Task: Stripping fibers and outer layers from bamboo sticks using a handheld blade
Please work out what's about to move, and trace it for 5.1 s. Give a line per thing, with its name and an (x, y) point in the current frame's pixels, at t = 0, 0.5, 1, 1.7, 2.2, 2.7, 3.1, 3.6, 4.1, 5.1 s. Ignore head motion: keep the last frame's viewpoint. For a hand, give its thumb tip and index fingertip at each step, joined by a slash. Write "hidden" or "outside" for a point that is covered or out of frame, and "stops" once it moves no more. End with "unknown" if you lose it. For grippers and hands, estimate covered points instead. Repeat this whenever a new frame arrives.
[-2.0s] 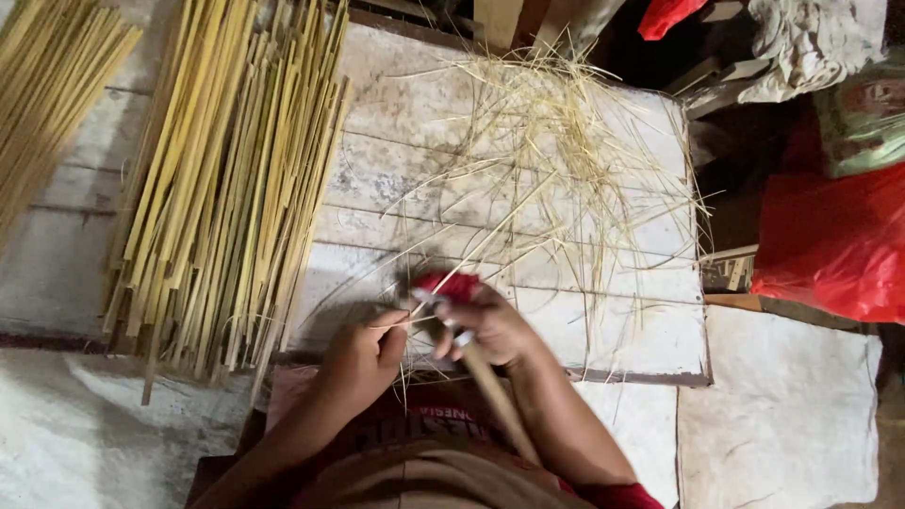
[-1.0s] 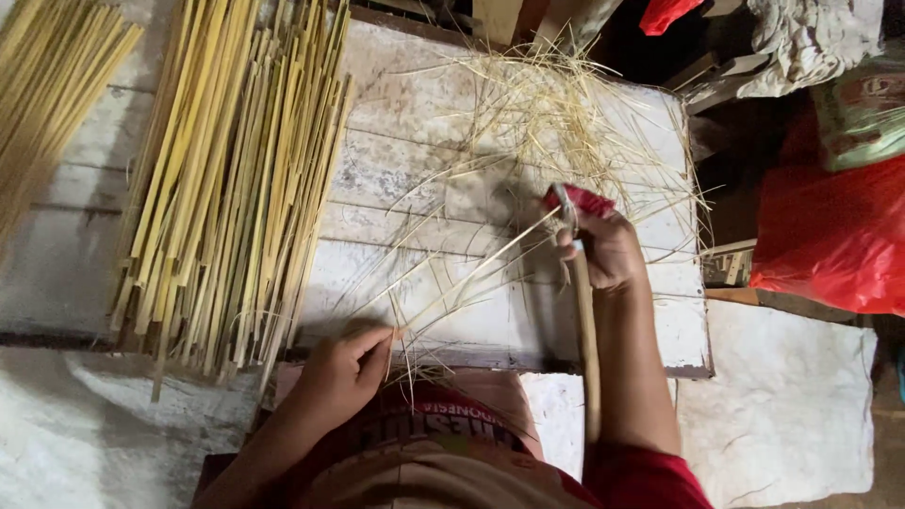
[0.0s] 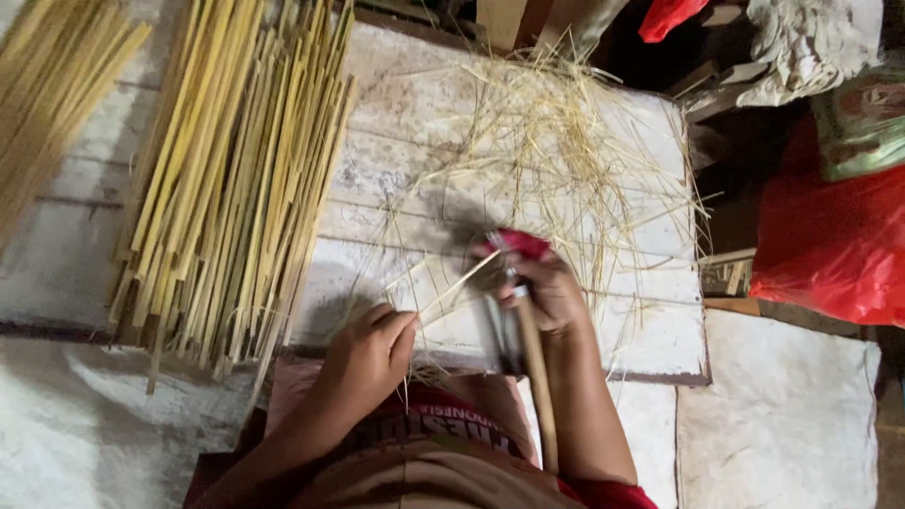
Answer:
knife with long wooden handle: (533, 351) (539, 363) (567, 349) (558, 357) (603, 364) (614, 365) (547, 364) (602, 334) (573, 329) (571, 315)
thin bamboo stick: (467, 277) (471, 286) (478, 211) (356, 221) (503, 252) (537, 261) (468, 286) (470, 283) (474, 272) (457, 264)
left hand: (415, 324)/(417, 320) (418, 335)/(423, 334) (442, 265)/(451, 273) (442, 225)/(453, 215) (480, 370)/(485, 314) (456, 235)/(454, 207) (419, 331)/(426, 298) (397, 333)/(404, 327) (409, 319)/(415, 314) (395, 331)/(398, 328)
right hand: (507, 257)/(494, 235) (510, 269)/(506, 267) (562, 260)/(553, 237) (563, 269)/(538, 260) (620, 280)/(606, 265) (634, 283)/(619, 263) (532, 277)/(529, 270) (597, 226)/(586, 212) (552, 223)/(539, 212) (550, 194)/(545, 185)

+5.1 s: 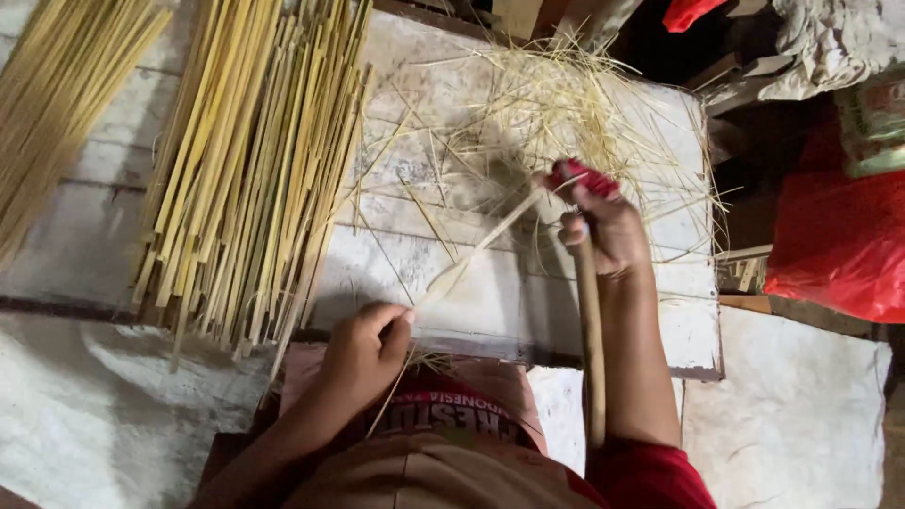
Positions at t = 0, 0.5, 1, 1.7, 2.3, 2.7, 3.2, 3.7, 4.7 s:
knife with long wooden handle: (590, 304) (577, 310) (557, 330) (581, 332) (500, 357) (585, 313) (521, 344) (504, 352) (551, 323)
thin bamboo stick: (474, 252) (489, 245) (485, 254) (492, 238) (480, 247) (482, 247) (471, 255) (474, 252) (472, 263)
left hand: (412, 317)/(415, 315) (427, 302)/(434, 305) (426, 308)/(435, 298) (433, 294)/(439, 286) (435, 283)/(433, 277) (414, 299)/(411, 296) (406, 309)/(402, 312) (416, 294)/(410, 298) (430, 298)/(434, 299)
right hand: (571, 182)/(566, 173) (546, 210)/(527, 183) (513, 229)/(500, 220) (578, 202)/(563, 187) (459, 294)/(447, 273) (569, 204)/(559, 174) (482, 268)/(472, 255) (460, 278)/(446, 263) (527, 225)/(515, 206)

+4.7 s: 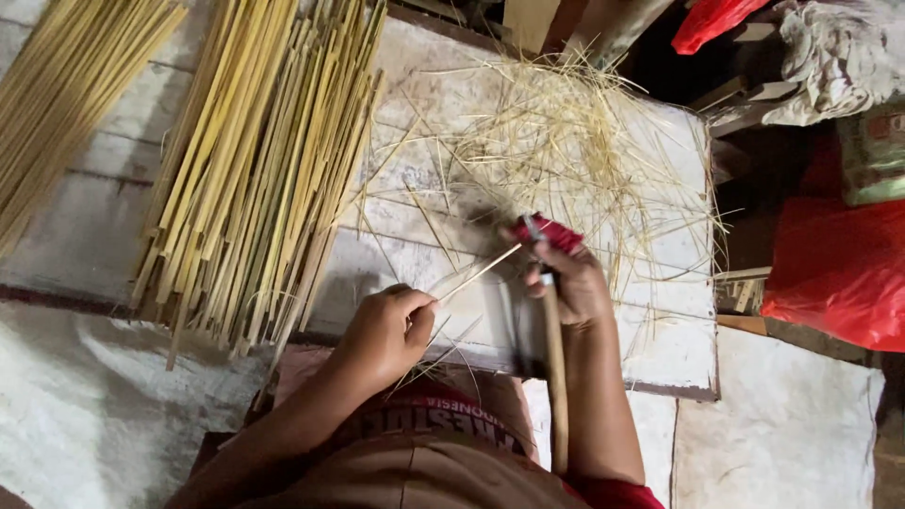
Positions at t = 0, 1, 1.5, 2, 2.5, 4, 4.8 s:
knife with long wooden handle: (554, 339) (488, 376) (612, 323) (439, 278) (456, 280) (529, 339) (534, 348)
thin bamboo stick: (478, 274) (483, 256) (422, 277) (69, 115) hidden hidden hidden
thin bamboo stick: hidden hidden hidden hidden hidden (307, 127) (272, 83)
left hand: (434, 307)/(437, 308) (425, 303)/(429, 304) (295, 348)/(300, 347) (38, 252)/(41, 264) (12, 215)/outside (345, 203)/(342, 196) (294, 174)/(298, 152)
right hand: (535, 240)/(524, 221) (444, 308)/(431, 288) (622, 213)/(618, 199) (374, 180)/(358, 154) (410, 196)/(399, 166) (507, 259)/(500, 244) (516, 269)/(508, 249)

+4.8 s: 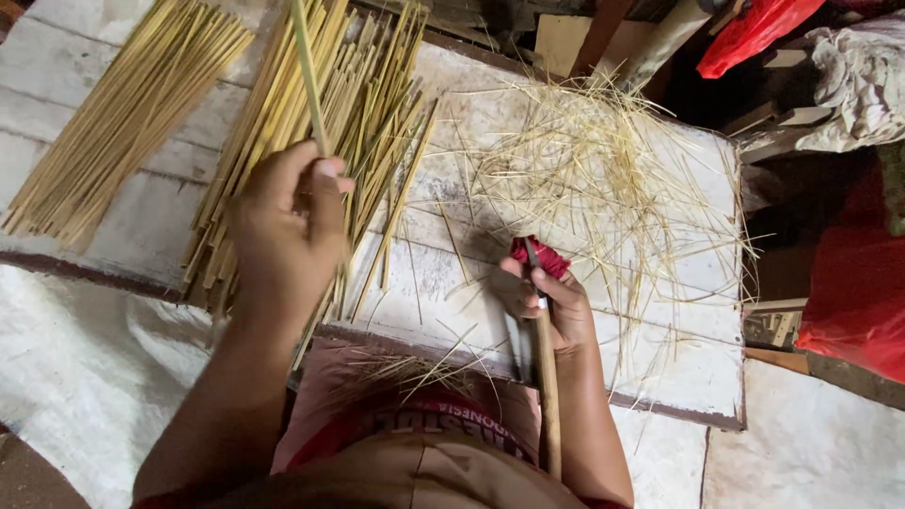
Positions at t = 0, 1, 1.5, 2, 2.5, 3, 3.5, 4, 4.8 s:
knife with long wooden handle: (546, 353) (512, 376) (643, 358) (645, 357) (567, 374) (511, 378) (565, 365) (642, 349) (528, 379)
thin bamboo stick: (311, 92) (546, 253) (514, 262) (530, 294) (526, 278) (541, 257) (548, 258) (526, 261) (531, 263)
left hand: (326, 172)/(330, 152) (463, 303)/(464, 297) (425, 325)/(432, 312) (436, 342)/(442, 327) (436, 334)/(444, 319) (466, 321)/(465, 306) (467, 318)/(473, 309) (437, 325)/(449, 316) (451, 323)/(455, 316)
right hand: (531, 276)/(524, 256) (481, 298)/(476, 300) (658, 246)/(648, 231) (649, 249)/(638, 232) (535, 286)/(520, 275) (480, 312)/(472, 304) (538, 276)/(519, 255) (647, 259)/(655, 255) (494, 309)/(474, 275)

